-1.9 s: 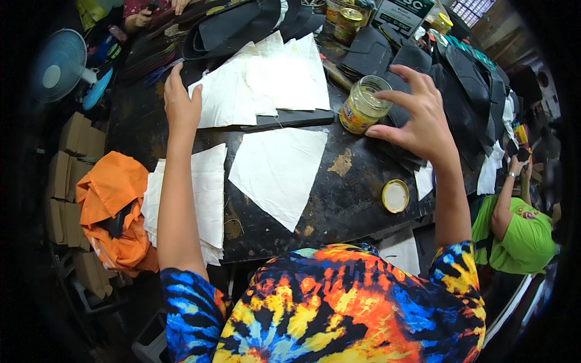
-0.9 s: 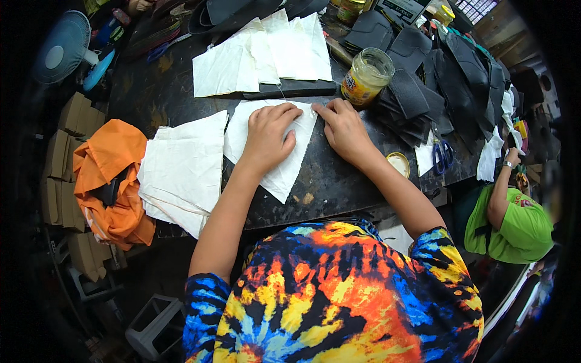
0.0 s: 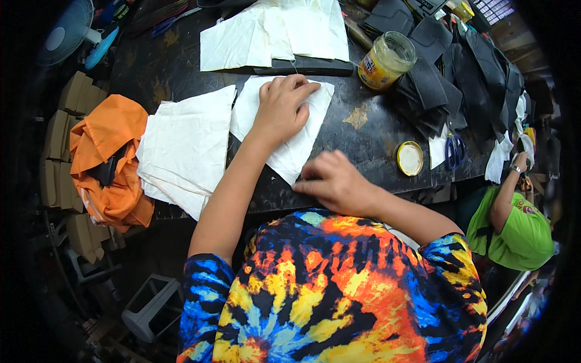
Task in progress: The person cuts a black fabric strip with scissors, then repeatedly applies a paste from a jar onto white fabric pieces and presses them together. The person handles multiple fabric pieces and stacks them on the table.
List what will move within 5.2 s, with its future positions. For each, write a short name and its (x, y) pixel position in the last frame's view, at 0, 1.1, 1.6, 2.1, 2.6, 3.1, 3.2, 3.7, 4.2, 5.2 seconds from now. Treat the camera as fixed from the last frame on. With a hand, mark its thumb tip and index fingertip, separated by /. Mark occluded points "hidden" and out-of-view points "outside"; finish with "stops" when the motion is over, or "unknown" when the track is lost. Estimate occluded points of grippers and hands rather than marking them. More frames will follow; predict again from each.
white fabric piece: (286, 124) (286, 124) (286, 124) (286, 124) (259, 76) (217, 46) stops
white fabric piece: (189, 142) (189, 142) (189, 142) (189, 142) (189, 142) (189, 142) (189, 142) (208, 133) (285, 126) (287, 130)
left hand: (303, 107)/(315, 88) (295, 99)/(307, 81) (296, 101)/(308, 80) (297, 110)/(300, 77) (222, 65)/(221, 53) (169, 101)/(160, 84) (175, 128)/(159, 107) (182, 116)/(177, 101) (263, 97)/(260, 74) (307, 106)/(316, 93)
right hand: (316, 188)/(299, 182) (328, 156)/(306, 143) (343, 123)/(318, 105) (347, 101)/(335, 81) (334, 146)/(341, 97) (319, 167)/(312, 119) (310, 187)/(289, 143) (394, 87)/(406, 52) (408, 56)/(425, 47) (326, 167)/(309, 158)

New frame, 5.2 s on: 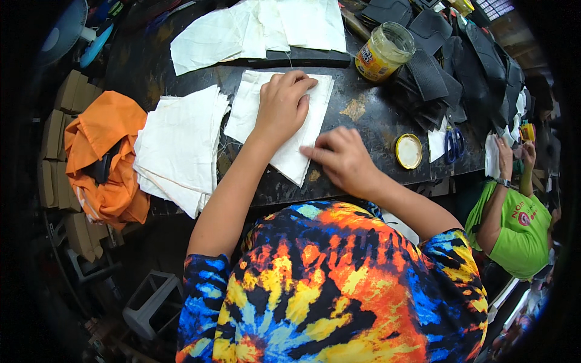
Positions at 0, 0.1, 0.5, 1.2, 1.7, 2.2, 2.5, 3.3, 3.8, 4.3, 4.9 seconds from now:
white fabric piece: (283, 123) (283, 123) (283, 123) (283, 123) (288, 128) (274, 120) (284, 124) (193, 65) (191, 59) stops
left hand: (305, 98)/(314, 84) (304, 98)/(313, 84) (304, 97)/(313, 83) (302, 100)/(311, 76) (257, 96)/(245, 78) (240, 67)/(246, 67) (247, 78)/(249, 73) (212, 47)/(216, 28) (305, 105)/(315, 83) (303, 104)/(314, 80) unknown
right hand: (324, 161)/(306, 151) (317, 184)/(300, 174) (326, 182)/(303, 178) (347, 97)/(332, 79) (345, 145)/(326, 132) (378, 114)/(368, 81) (387, 102)/(386, 67) (413, 64)/(427, 53) (342, 94)/(331, 79) (333, 122)/(319, 111) (315, 178)/(298, 168)

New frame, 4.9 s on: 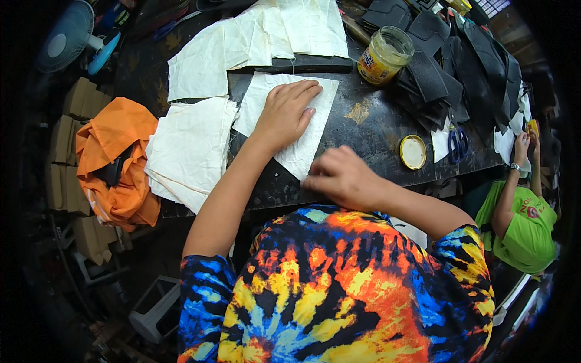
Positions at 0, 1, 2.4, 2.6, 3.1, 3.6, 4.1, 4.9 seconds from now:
white fabric piece: (290, 121) (290, 121) (200, 80) (206, 80) (207, 82) (200, 69) (196, 66) (196, 66)
right hand: (323, 185)/(306, 176) (363, 101)/(352, 77) (348, 153)/(350, 117) (347, 154)/(349, 118) (348, 157)/(349, 118) (347, 155)/(350, 118) (345, 149)/(347, 113) (374, 63)/(392, 47)

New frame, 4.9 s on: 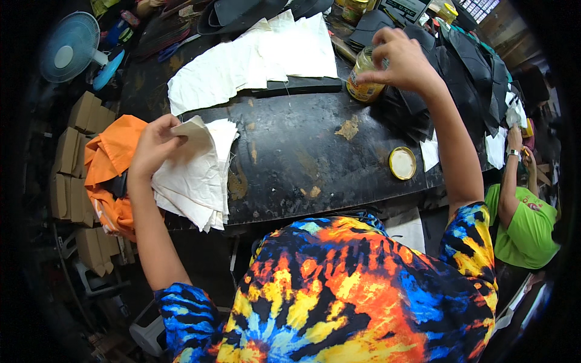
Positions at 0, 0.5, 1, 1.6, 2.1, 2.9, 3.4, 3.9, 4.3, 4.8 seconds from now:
white fabric piece: (189, 163) (278, 148) (279, 149) (279, 149) (279, 149) (280, 151) (284, 159) (285, 159) (309, 44) (316, 45)
left hand: (186, 141)/(183, 134) (286, 113)/(289, 99) (289, 125)/(301, 111) (288, 124)/(301, 109) (288, 124)/(301, 110) (261, 134)/(249, 106) (247, 132)/(242, 126) (242, 125)/(241, 121) (253, 10)/(251, 4) (308, 129)/(315, 120)
right hand: (363, 78)/(380, 60) (360, 133)/(354, 124) (325, 121)/(314, 116) (320, 204)/(306, 196) (321, 203)/(300, 194) (333, 130)/(315, 113) (365, 125)/(363, 96) (375, 85)/(394, 67) (410, 89)/(420, 75) (348, 139)/(335, 123)

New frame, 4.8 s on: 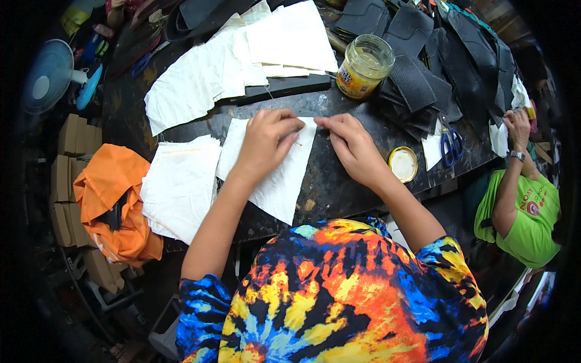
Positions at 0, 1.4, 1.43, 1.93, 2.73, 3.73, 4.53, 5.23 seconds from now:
white fabric piece: (272, 165) (272, 165) (272, 165) (272, 165) (270, 148) (266, 40) stops
white fabric piece: (182, 186) (182, 186) (182, 186) (182, 186) (182, 186) (182, 186) (177, 183) (275, 150)
left hand: (292, 130)/(298, 120) (291, 119)/(296, 105) (291, 119)/(296, 105) (290, 118)/(292, 100) (241, 137)/(224, 119) (189, 160)/(176, 145) (168, 178)/(168, 176) (294, 119)/(301, 107)
right hand: (334, 136)/(319, 121) (320, 190)/(299, 183) (320, 199)/(299, 195) (332, 117)/(308, 103) (327, 162)/(306, 139) (328, 174)/(318, 137) (352, 94)/(364, 54) (341, 126)/(331, 115)

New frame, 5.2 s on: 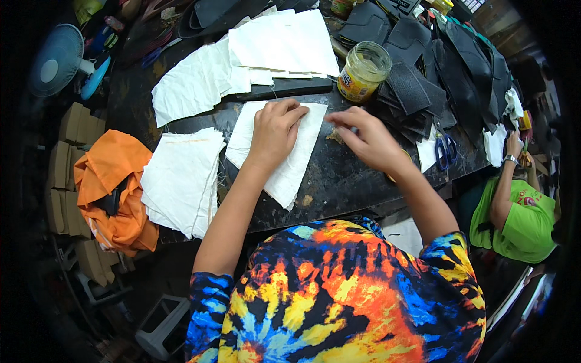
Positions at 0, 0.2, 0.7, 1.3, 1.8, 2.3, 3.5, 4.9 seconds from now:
white fabric piece: (278, 150) (280, 150) (280, 150) (280, 150) (280, 150) (278, 152) (286, 145) (256, 53)
left hand: (297, 121)/(305, 110) (298, 123)/(310, 110) (297, 121)/(312, 109) (295, 121)/(307, 110) (292, 121)/(300, 106) (250, 131)/(239, 118) (250, 135)/(266, 125) (297, 121)/(312, 109)
right hand: (342, 128)/(333, 118) (335, 122)/(322, 110) (318, 181)/(301, 172) (318, 206)/(295, 202) (339, 129)/(319, 112) (332, 153)/(314, 143) (343, 151)/(328, 134) (339, 122)/(326, 110)

